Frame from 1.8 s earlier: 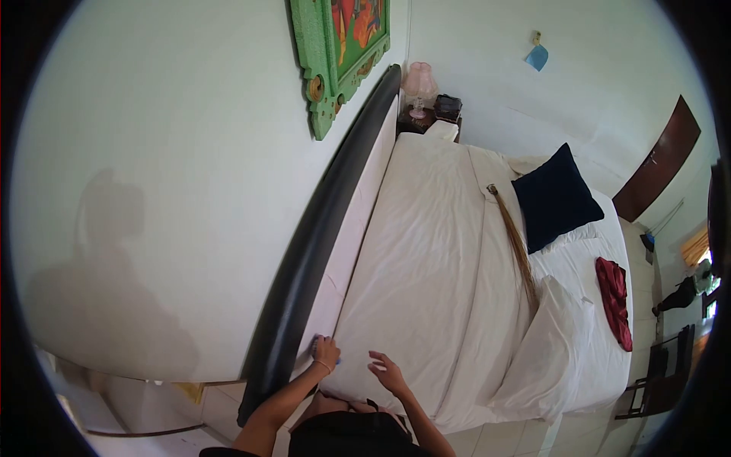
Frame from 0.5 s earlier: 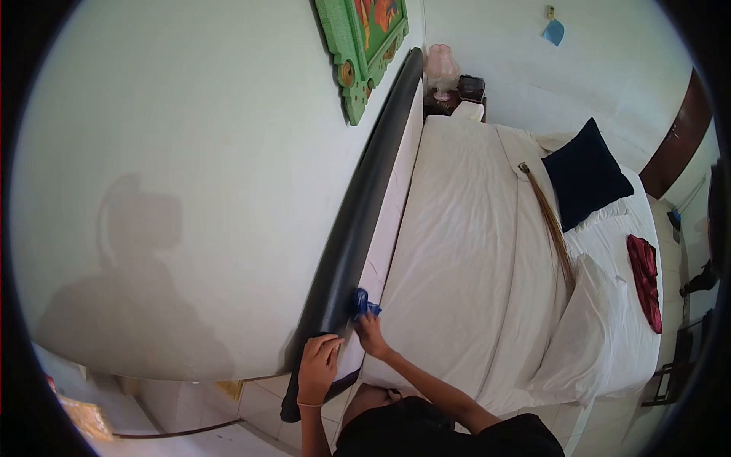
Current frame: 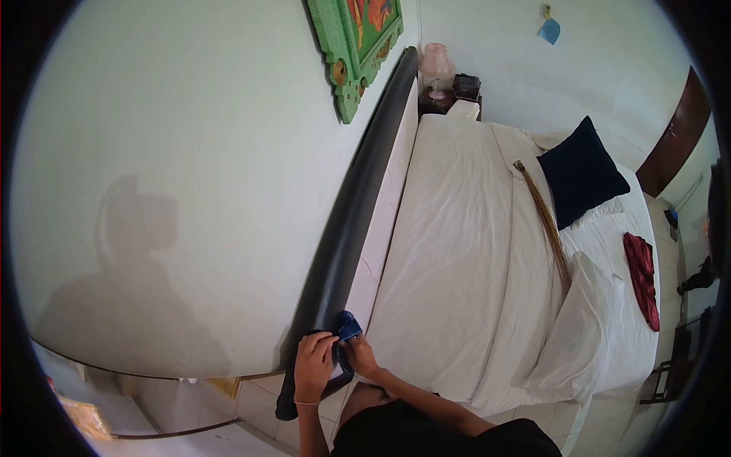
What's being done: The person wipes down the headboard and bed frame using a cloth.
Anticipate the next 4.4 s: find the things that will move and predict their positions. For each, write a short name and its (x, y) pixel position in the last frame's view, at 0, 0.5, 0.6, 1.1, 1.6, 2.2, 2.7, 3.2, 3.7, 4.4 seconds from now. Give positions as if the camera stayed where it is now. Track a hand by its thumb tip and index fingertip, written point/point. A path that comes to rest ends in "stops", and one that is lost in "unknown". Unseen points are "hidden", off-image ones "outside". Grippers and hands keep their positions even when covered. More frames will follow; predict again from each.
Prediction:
blue plaid cloth: (347, 329) (365, 269) (360, 288) (364, 297) (356, 328) (362, 309) (369, 282) (368, 319) (373, 285) (380, 291)
right hand: (340, 341)/(344, 333) (355, 278)/(360, 275) (351, 302)/(355, 297) (357, 310)/(360, 308) (352, 326)/(356, 332) (358, 307)/(364, 307) (361, 298)/(367, 287) (360, 325)/(367, 319) (369, 296)/(371, 290) (376, 300)/(378, 295)

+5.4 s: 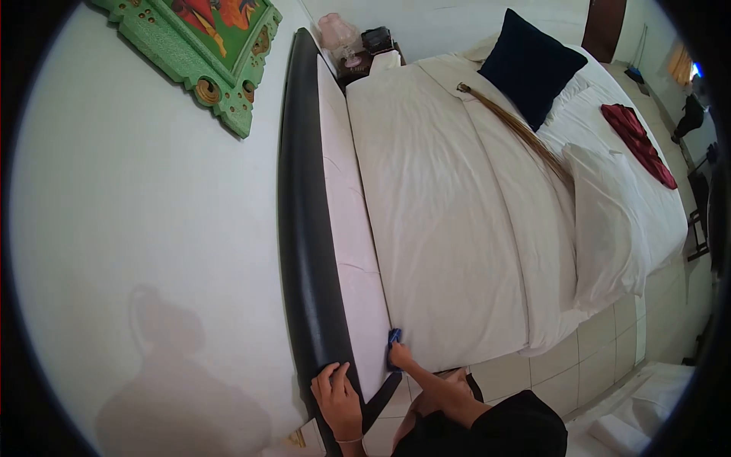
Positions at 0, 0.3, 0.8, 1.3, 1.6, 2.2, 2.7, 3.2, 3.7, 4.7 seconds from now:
blue plaid cloth: (394, 342) (385, 320) (364, 351) (356, 306) (372, 375) (366, 351) (373, 384) (386, 401) (382, 416) (398, 379)
left hand: (343, 377)/(345, 369) (344, 377)/(347, 370) (347, 379)/(348, 372) (347, 381)/(351, 374) (347, 380)/(350, 373) (348, 380)/(352, 373) (352, 381)/(356, 376) (354, 380)/(356, 375) (364, 384)/(365, 377) (364, 382)/(362, 371)
right hand: (390, 349)/(392, 346) (379, 327)/(381, 323) (366, 376)/(360, 357) (357, 328)/(349, 306) (374, 396)/(363, 377) (368, 374)/(359, 355) (378, 405)/(366, 390) (377, 391)/(378, 390) (369, 398)/(375, 401) (391, 371)/(391, 370)

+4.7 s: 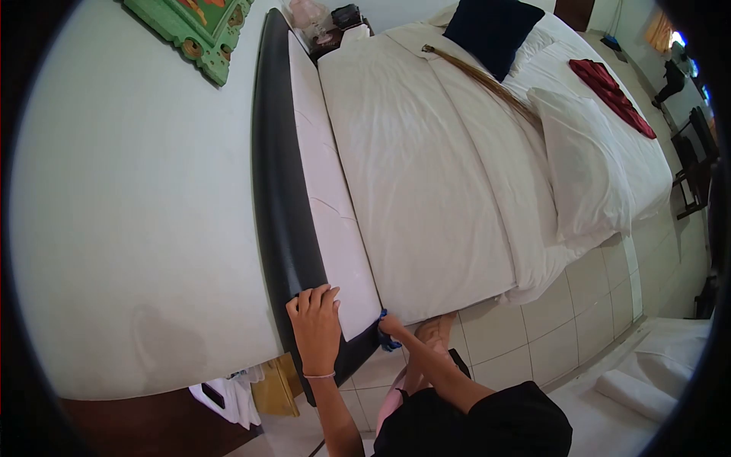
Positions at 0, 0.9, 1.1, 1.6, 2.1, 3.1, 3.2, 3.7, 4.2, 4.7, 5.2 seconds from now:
blue plaid cloth: (386, 332) (344, 284) (366, 292) (348, 227) (287, 288) (309, 357) (309, 361) (327, 349) (345, 309) (337, 235) (357, 229)
left hand: (339, 304)/(335, 291) (330, 305)/(331, 288) (329, 306)/(331, 289) (327, 305)/(329, 290) (307, 329)/(305, 322) (335, 398)/(318, 380) (331, 402)/(319, 387) (328, 380)/(325, 364) (328, 376)/(332, 362) (322, 334)/(327, 321) (324, 287)/(329, 275)
right hand: (378, 323)/(379, 324) (346, 310)/(338, 288) (362, 307)/(358, 287) (343, 231)/(342, 222) (301, 330)/(282, 306) (342, 378)/(323, 379) (342, 382)/(326, 384) (341, 379)/(333, 354) (347, 338)/(344, 307) (332, 251)/(340, 233) (357, 232)/(358, 233)

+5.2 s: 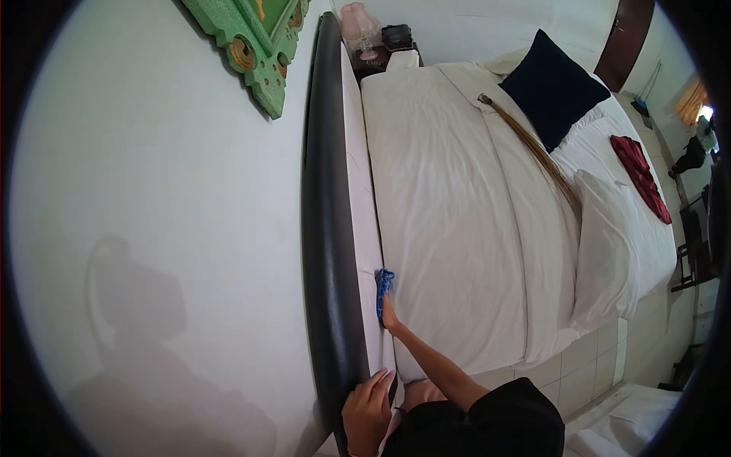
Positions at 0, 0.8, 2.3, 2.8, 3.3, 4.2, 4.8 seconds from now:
blue plaid cloth: (384, 286) (370, 209) (395, 347) (395, 385) (391, 428) (445, 400) (386, 387)
left hand: (384, 391)/(390, 380) (385, 393)/(389, 377) (386, 383)/(387, 374) (386, 384)/(388, 374) (394, 389)/(392, 379) (435, 418)/(419, 397) (395, 420)/(390, 406)
right hand: (385, 292)/(383, 288) (369, 218)/(367, 213) (390, 365)/(394, 353) (386, 398)/(389, 394) (393, 440)/(392, 433) (447, 407)/(450, 386) (388, 410)/(377, 389)

